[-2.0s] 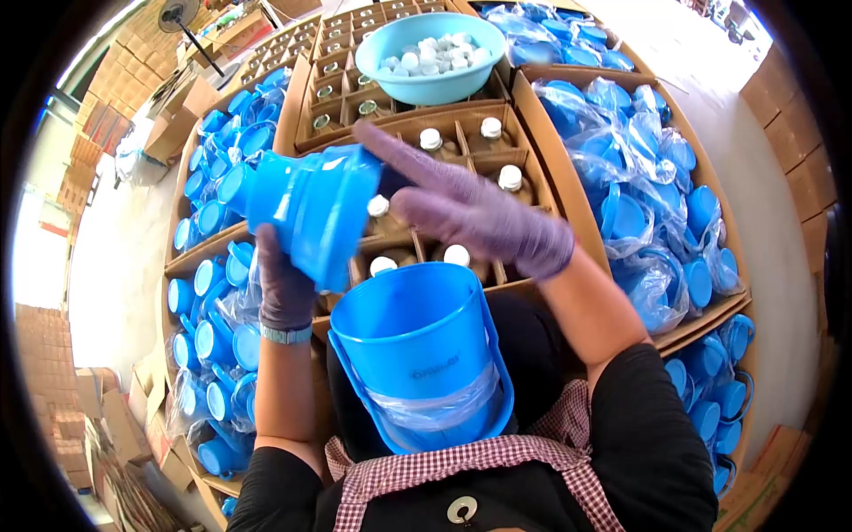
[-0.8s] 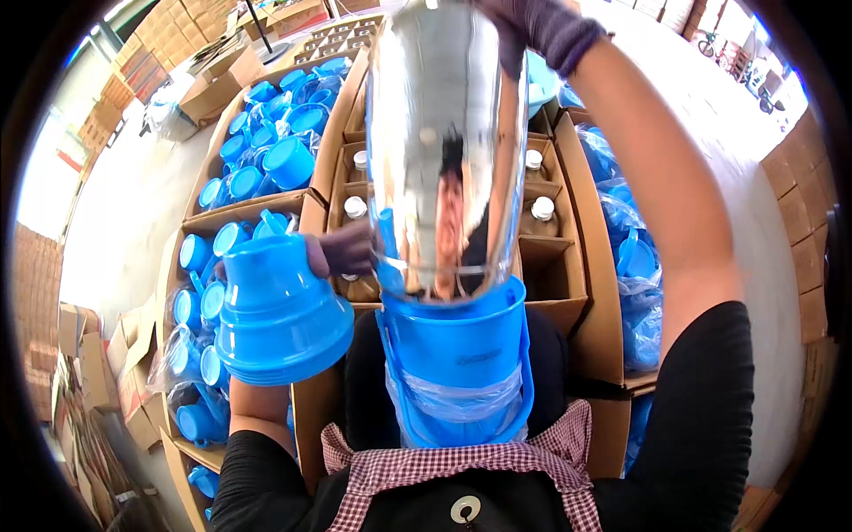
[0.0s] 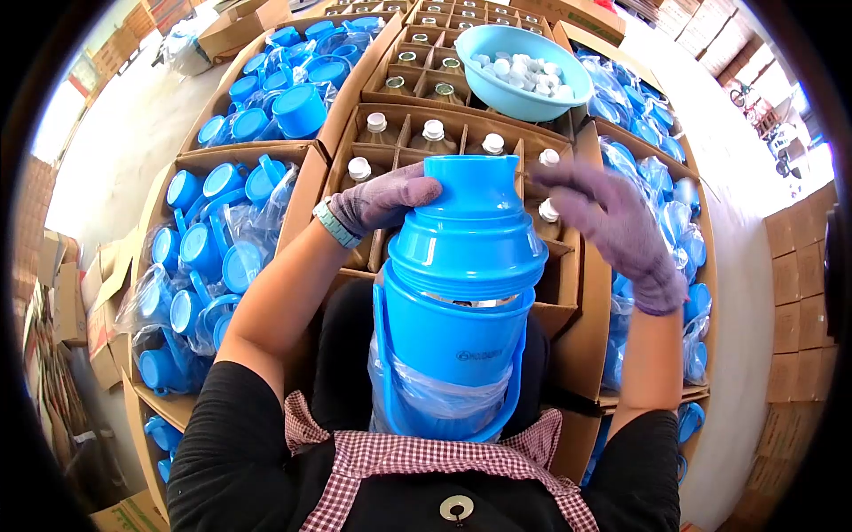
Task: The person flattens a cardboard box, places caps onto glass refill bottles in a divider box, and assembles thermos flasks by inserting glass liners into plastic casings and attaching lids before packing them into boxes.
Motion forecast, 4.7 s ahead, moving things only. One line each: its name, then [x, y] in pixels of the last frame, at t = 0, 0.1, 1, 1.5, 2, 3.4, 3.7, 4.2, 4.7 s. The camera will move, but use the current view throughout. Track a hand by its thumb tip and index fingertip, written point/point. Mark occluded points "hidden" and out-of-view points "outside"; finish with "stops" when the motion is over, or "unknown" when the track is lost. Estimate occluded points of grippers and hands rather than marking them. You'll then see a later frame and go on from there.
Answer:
blue thermos casing with handle and plastic wrap: [450, 356] [450, 356] [446, 364] [452, 354] [428, 472] outside [438, 497] [421, 519] outside
blue thermos shoulder top: [469, 229] [471, 228] [464, 249] [471, 238] [444, 413] outside [530, 523] outside outside
silver glass liner with white cap: [466, 301] [466, 301] hidden hidden [474, 367] hidden hidden hidden outside
left hand: [429, 179]/[489, 178] [437, 179]/[492, 180] [455, 215]/[451, 203] [415, 223]/[446, 224] [430, 254]/[485, 214] outside/[414, 475] outside/[448, 447] outside/[433, 440] outside/[372, 425]
right hand: [541, 222]/[538, 195] [500, 182]/[492, 151] [518, 236]/[491, 154] [491, 265]/[520, 190] [426, 527]/[325, 423] outside [527, 528]/[559, 478] outside outside

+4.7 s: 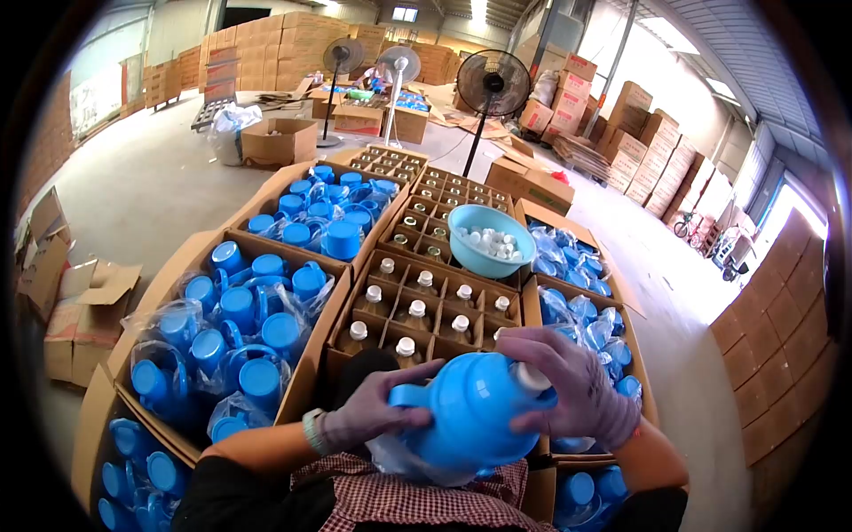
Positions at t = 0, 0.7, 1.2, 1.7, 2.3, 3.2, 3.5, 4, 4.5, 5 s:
blue thermos casing with handle and plastic wrap: [437, 436] [425, 374] [430, 371] [426, 378] [408, 391] [472, 460] [466, 465] [380, 329] [242, 373] [187, 393]
blue thermos shoulder top: [493, 403] [315, 305] [342, 269] [337, 284] [360, 284] [538, 492] [538, 507] [493, 409] [359, 366] [167, 360]
silver glass liner with white cap: [530, 378] hidden hidden hidden hidden [569, 507] hidden hidden hidden [155, 340]
left hand: [429, 415]/[434, 356] [289, 350]/[343, 339] [306, 333]/[351, 321] [309, 340]/[351, 329] [312, 342]/[350, 339] [481, 472]/[482, 420] [558, 438]/[564, 431] outside/[376, 525] [171, 382]/[173, 375] [139, 376]/[151, 375]
right hand: [522, 401]/[518, 348] [507, 418]/[511, 410] [472, 416]/[476, 400] [474, 418]/[477, 402] [478, 421]/[477, 408] [569, 522]/[593, 474] [558, 517]/[560, 491] [471, 426]/[474, 396] [290, 349]/[292, 328] [161, 360]/[133, 356]

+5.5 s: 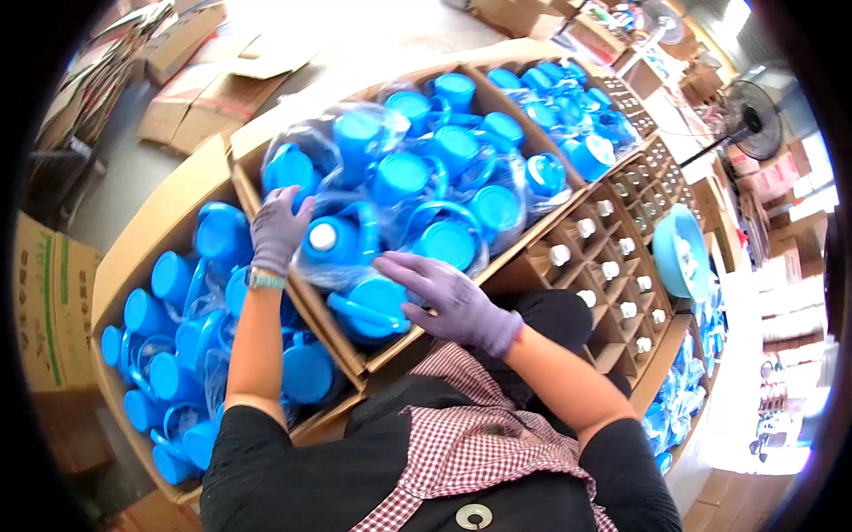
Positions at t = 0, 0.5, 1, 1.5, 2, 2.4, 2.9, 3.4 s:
blue thermos cup lid: [446, 246] [460, 238] [342, 234] [323, 223] stops
blue thermos casing with handle and plastic wrap: hidden hidden [460, 276] [460, 276] [447, 278] [453, 285] [749, 481] [625, 399]
blue thermos shoulder top: hidden hidden [467, 263] [467, 263] [454, 257] [465, 269] hidden [695, 366]
left hand: [316, 201]/[301, 190] [465, 275]/[475, 228] [353, 236]/[325, 188] [491, 261]/[491, 211] [466, 282]/[464, 234] [464, 287]/[448, 262] unknown
right hand: [411, 304]/[388, 260] [559, 317]/[592, 282] [563, 325]/[584, 294] [561, 325]/[581, 295] [566, 330]/[586, 303] [568, 342]/[587, 316] [690, 419]/[736, 352] [561, 461]/[581, 430]

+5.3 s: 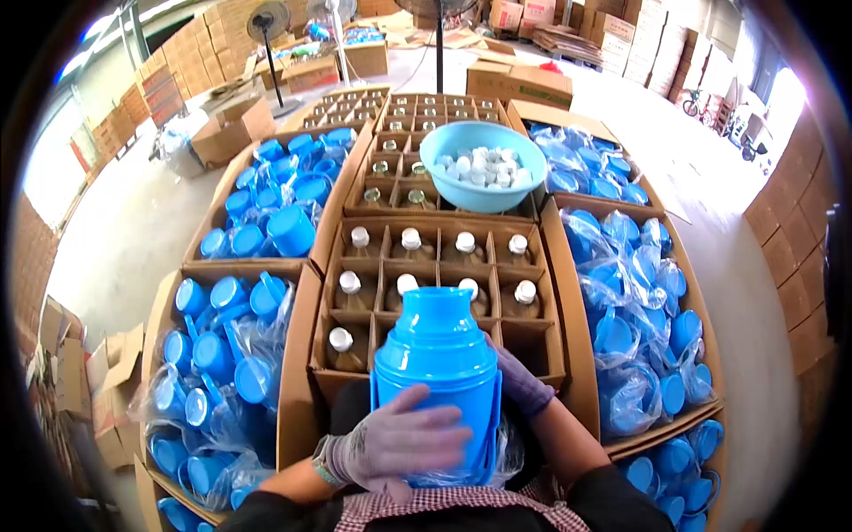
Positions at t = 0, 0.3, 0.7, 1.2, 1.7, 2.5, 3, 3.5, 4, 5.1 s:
blue thermos casing with handle and plastic wrap: [437, 426] [434, 420] [439, 419] [440, 414] [440, 414] [440, 414] [440, 414] [438, 426] [442, 430] outside
blue thermos shoulder top: [437, 335] [439, 328] [445, 320] [357, 293] [338, 317] [438, 301] [438, 330] [436, 336] [439, 335] outside
silver glass liner with white cap: [470, 295] [470, 295] [466, 295] [461, 294] [460, 216] [439, 365] [440, 342] [441, 318] [441, 290] [548, 438]
left hand: [393, 461]/[427, 395] [396, 472]/[436, 408] [442, 315]/[451, 287] [315, 277]/[352, 267] [298, 296]/[373, 258] [397, 258]/[436, 259] [411, 302]/[448, 290] [420, 324]/[433, 302] [403, 347]/[416, 315] unknown
right hand: [483, 339]/[461, 330] [479, 350]/[463, 327] [487, 317]/[466, 282] [461, 297]/[465, 267] [529, 48]/[518, 23] [475, 344]/[472, 327] [433, 294]/[430, 263] [427, 349]/[440, 276] [461, 385]/[475, 309] [498, 476]/[536, 425]

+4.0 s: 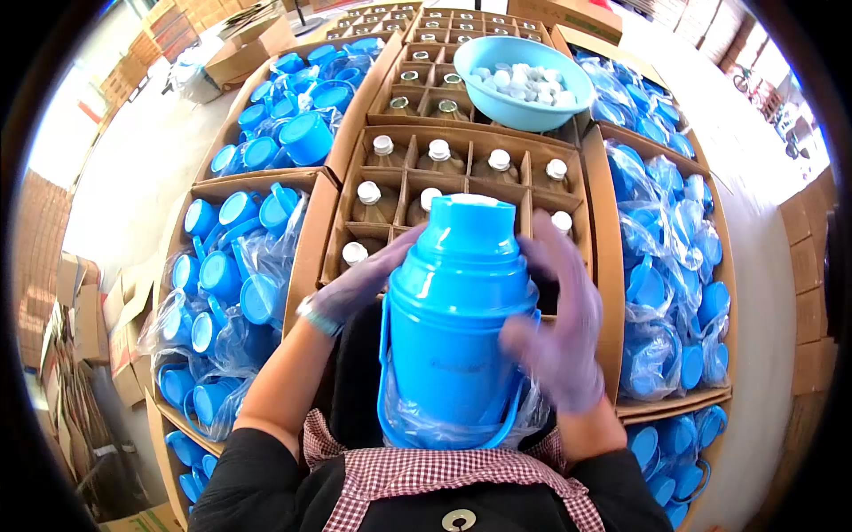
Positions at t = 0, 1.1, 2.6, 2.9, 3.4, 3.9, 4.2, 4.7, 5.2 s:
blue thermos casing with handle and plastic wrap: [457, 370] [439, 530] outside outside outside outside outside outside outside
blue thermos shoulder top: [466, 255] [537, 484] outside outside outside outside outside outside outside
silver glass liner with white cap: [473, 201] [602, 377] outside [563, 436] [486, 519] hidden hidden hidden hidden
right hand: [488, 323]/[514, 227] [527, 471]/[583, 399] outside outside outside outside unknown

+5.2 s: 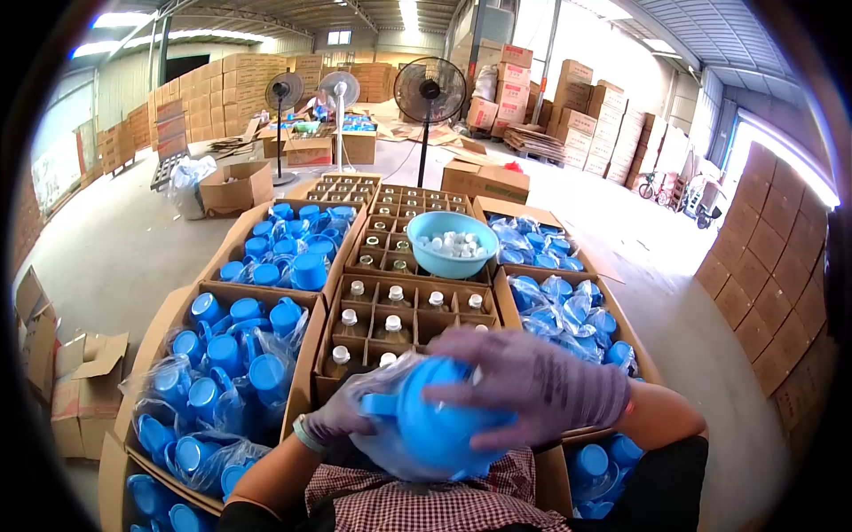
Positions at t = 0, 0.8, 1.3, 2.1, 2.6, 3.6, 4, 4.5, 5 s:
blue thermos casing with handle and plastic wrap: [419, 432] [394, 454] [405, 437] [404, 380] [434, 385] [435, 474] [412, 422] [364, 414] [319, 393]
blue thermos shoulder top: [455, 415] [432, 443] [423, 363] [292, 320] [300, 309] [409, 419] [303, 353] [289, 335] [381, 367]
silver glass liner with white cap: hidden [475, 430] [428, 322] [247, 294] [293, 329] [385, 387] [330, 351] [252, 287] hidden
left hand: [399, 433]/[414, 369] [393, 432]/[407, 399] [354, 416]/[360, 377] [291, 424]/[320, 385] [315, 394]/[340, 392] [350, 448]/[350, 415] [313, 424]/[335, 415] [280, 418]/[291, 389] [305, 362]/[292, 330]
right hand: [470, 437]/[438, 388] [453, 462]/[424, 408] [507, 396]/[520, 331] [476, 395]/[467, 378] [516, 409]/[508, 392] [489, 411]/[478, 400] [488, 412]/[476, 402] [506, 392]/[499, 379] [397, 407]/[416, 290]

